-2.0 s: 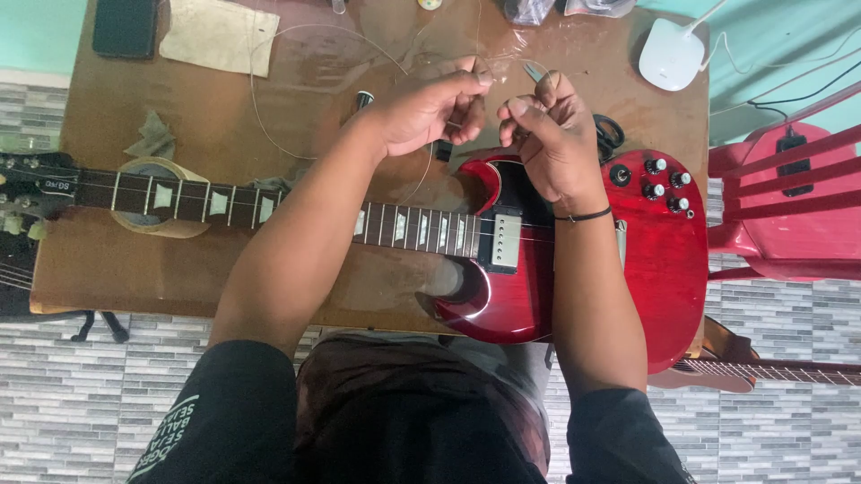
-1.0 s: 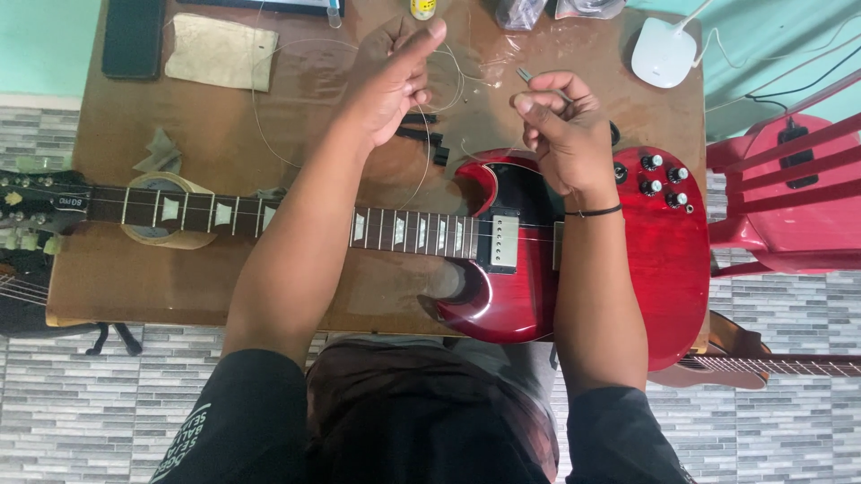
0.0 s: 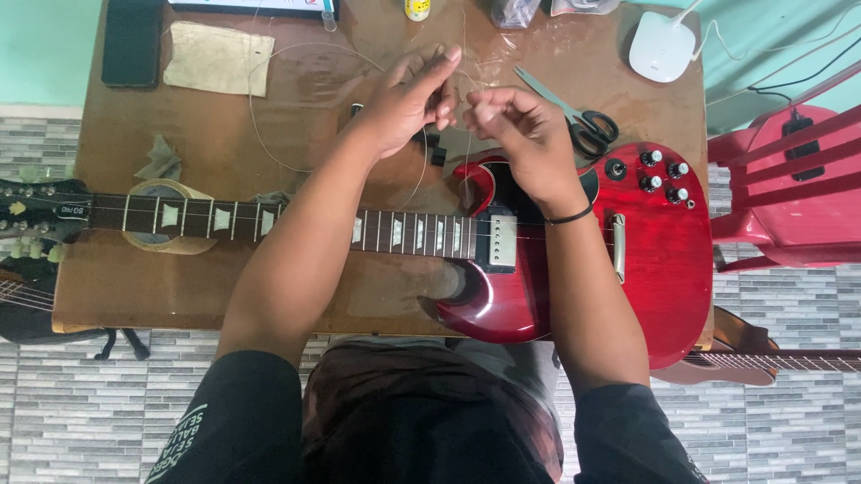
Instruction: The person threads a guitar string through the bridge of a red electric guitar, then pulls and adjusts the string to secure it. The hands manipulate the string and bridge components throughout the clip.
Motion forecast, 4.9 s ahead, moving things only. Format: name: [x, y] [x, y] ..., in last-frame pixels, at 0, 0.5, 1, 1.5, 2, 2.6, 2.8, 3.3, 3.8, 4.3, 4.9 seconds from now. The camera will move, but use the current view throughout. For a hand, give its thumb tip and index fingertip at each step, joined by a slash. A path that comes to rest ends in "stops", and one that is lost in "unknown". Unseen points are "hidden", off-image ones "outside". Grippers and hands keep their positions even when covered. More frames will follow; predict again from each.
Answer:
thin metal guitar string: [465, 89] [462, 109] [469, 76] [473, 94] [470, 92] [478, 88] [480, 89] [484, 86] [486, 83] [484, 105] [472, 88]
left hand: [457, 56]/[447, 83] [453, 55]/[448, 85] [426, 37]/[410, 71] [462, 80]/[432, 115] [449, 64]/[433, 103] [470, 101]/[458, 107] [477, 105]/[472, 98] [475, 96]/[467, 106] [467, 121]/[461, 125] [466, 115]/[463, 122] [451, 88]/[446, 90]
right hand: [481, 111]/[471, 102] [482, 112]/[489, 111] [552, 79]/[553, 87] [520, 87]/[523, 88] [482, 119]/[483, 101] [501, 106]/[496, 115] [497, 102]/[487, 93] [505, 89]/[503, 95] [524, 83]/[515, 105] [501, 95]/[502, 121] [490, 102]/[492, 94]

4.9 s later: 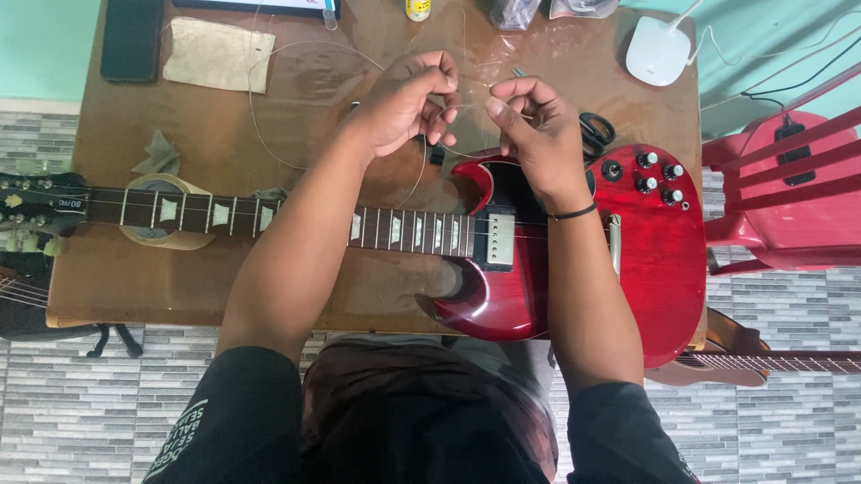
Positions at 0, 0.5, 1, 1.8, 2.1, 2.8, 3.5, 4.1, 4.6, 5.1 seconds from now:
thin metal guitar string: [474, 89] [481, 93] [482, 79] [476, 73] [469, 79] [472, 71] [481, 95] [468, 76] [469, 78] [473, 98]
left hand: [453, 88]/[447, 90] [475, 103]/[469, 109] [448, 71]/[445, 87] [455, 58]/[444, 83] [459, 62]/[447, 87] [445, 44]/[440, 78] [477, 98]/[468, 112] [457, 68]/[452, 90] [450, 55]/[443, 74] [473, 87]/[468, 101]
right hand: [491, 103]/[493, 95] [490, 99]/[498, 109] [560, 73]/[552, 81] [538, 80]/[541, 85] [495, 107]/[504, 107] [533, 82]/[527, 92] [481, 106]/[502, 110] [595, 67]/[579, 35] [534, 91]/[533, 79] [473, 120]/[492, 128]

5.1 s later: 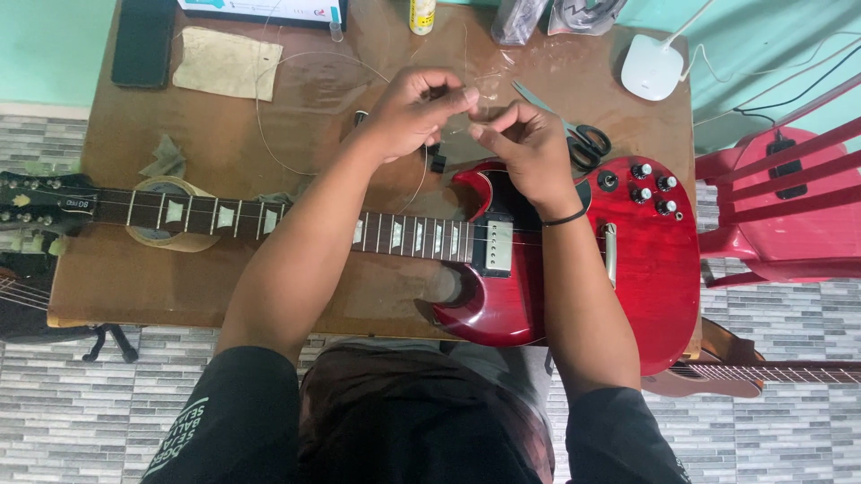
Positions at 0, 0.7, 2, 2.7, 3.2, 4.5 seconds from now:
left hand: [474, 97]/[469, 111] [473, 101]/[467, 121] [476, 115]/[483, 118] [482, 121]/[473, 130] [481, 126]/[468, 136] [474, 92]/[462, 105]
right hand: [474, 129]/[491, 137] [502, 108]/[494, 79] [487, 117]/[494, 119] [499, 115]/[487, 102] [496, 119]/[482, 115] [485, 127]/[505, 141]

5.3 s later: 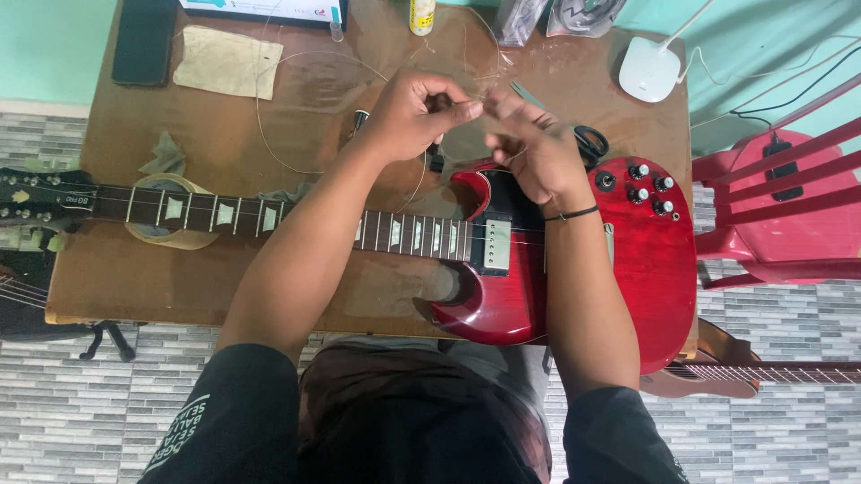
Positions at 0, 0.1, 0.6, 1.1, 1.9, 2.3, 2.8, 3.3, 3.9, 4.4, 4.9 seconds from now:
thin metal guitar string: [482, 100] [479, 95] [456, 78] [460, 78] [473, 88] [472, 107] [489, 100] [488, 111] [483, 121] stops
left hand: [480, 110]/[474, 117] [475, 103]/[470, 110] [437, 49]/[436, 61] [446, 55]/[443, 59] [462, 86]/[480, 70] [485, 125]/[471, 34] [484, 129]/[471, 48] [478, 127]/[486, 88] [484, 134]/[476, 129] [481, 132]/[473, 134] [485, 138]/[468, 124]
right hand: [500, 114]/[491, 95] [547, 86]/[526, 75] [619, 82]/[638, 84] [571, 89]/[585, 83] [483, 118]/[492, 94] [470, 123]/[469, 118] [518, 97]/[508, 105] [504, 118]/[525, 100] [485, 124]/[512, 94] [491, 120]/[516, 90] [485, 130]/[504, 94]

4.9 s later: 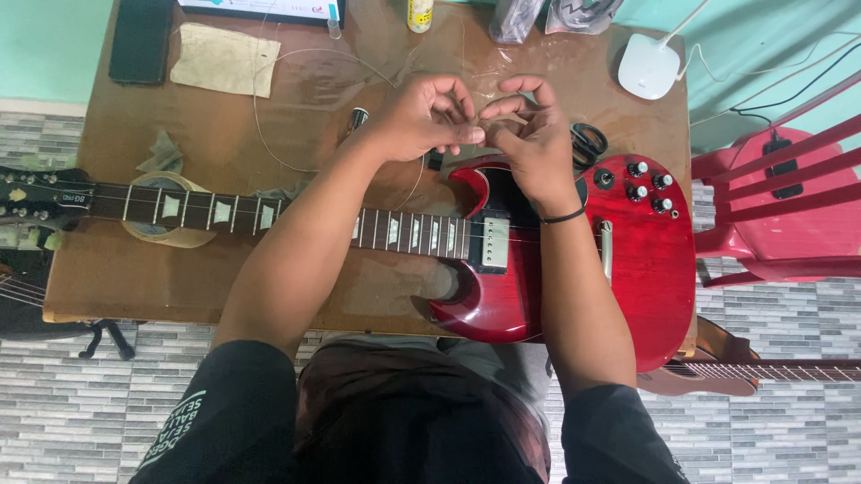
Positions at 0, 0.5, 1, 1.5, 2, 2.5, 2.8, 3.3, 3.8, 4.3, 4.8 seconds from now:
thin metal guitar string: [482, 121] [483, 122] [470, 119] [468, 93] [430, 88] [489, 144] [495, 165] [500, 167] [485, 147] [489, 135] [487, 122]
left hand: [484, 135]/[467, 121] [482, 132]/[490, 119] [463, 103]/[460, 105] [444, 74]/[444, 68] [345, 12]/[348, 20] [483, 138]/[477, 135] [485, 155]/[478, 160] [474, 170]/[471, 174] [480, 124]/[486, 118] [484, 114]/[481, 112] [481, 110]/[481, 111]
right hand: [484, 128]/[503, 91] [480, 120]/[497, 96] [478, 118]/[476, 118] [505, 94]/[515, 121] [674, 83]/[637, 123] [504, 100]/[497, 80] [524, 88]/[504, 93] [545, 81]/[534, 89] [512, 99]/[509, 111] [507, 99]/[507, 112] [499, 105]/[497, 113]

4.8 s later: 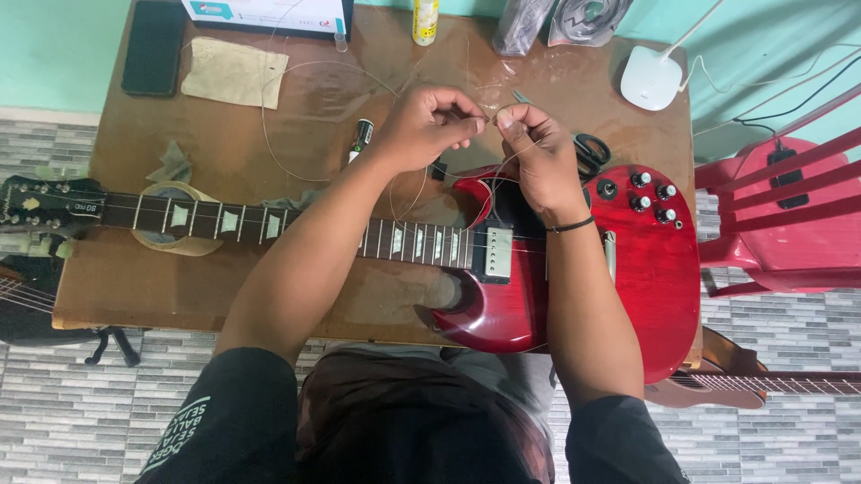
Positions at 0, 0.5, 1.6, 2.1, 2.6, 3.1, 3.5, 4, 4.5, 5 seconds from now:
thin metal guitar string: [490, 134] [493, 111] [482, 116] [485, 114] [486, 118] [482, 124] [487, 120] [539, 188] [544, 241] [494, 231]
left hand: [484, 123]/[484, 124] [478, 131]/[480, 109] [473, 114]/[474, 109] [473, 107]/[475, 108] [477, 108]/[475, 114] [475, 130]/[472, 119] [479, 115]/[483, 107] [528, 209]/[530, 187] [498, 291]/[486, 297] [231, 199]/[256, 249]
right hand: [502, 118]/[500, 126] [509, 111]/[502, 118] [492, 119]/[487, 125] [495, 114]/[491, 126] [497, 115]/[494, 128] [488, 123]/[484, 127] [496, 125]/[491, 127] [555, 145]/[540, 152] [619, 170]/[593, 182] outside/[826, 179]

